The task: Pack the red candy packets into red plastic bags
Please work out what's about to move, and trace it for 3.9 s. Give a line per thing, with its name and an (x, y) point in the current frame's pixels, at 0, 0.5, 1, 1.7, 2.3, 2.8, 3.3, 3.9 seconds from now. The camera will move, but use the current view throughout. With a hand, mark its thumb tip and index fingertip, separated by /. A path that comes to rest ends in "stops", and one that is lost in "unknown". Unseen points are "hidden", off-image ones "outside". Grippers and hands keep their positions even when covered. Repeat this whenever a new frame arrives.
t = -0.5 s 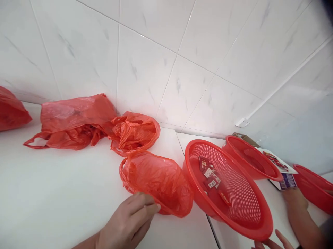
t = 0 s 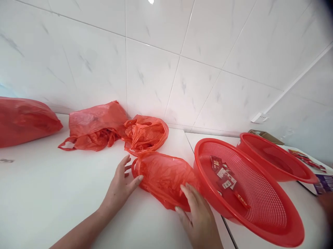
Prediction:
open red plastic bag: (165, 180) (150, 175) (151, 176) (152, 176) (150, 177) (151, 186) (153, 186) (155, 183)
left hand: (140, 174)/(130, 155) (128, 173)/(123, 160) (122, 169)/(120, 160) (125, 172)/(120, 161) (122, 171)/(120, 160) (150, 180)/(154, 181) (138, 191)/(148, 169) (145, 179)/(154, 169)
right hand: (179, 208)/(180, 188) (164, 178)/(162, 165) (184, 169)/(180, 167) (148, 202)/(141, 197) (172, 177)/(170, 167) (170, 177)/(167, 167) (181, 174)/(174, 165) (162, 192)/(157, 185)

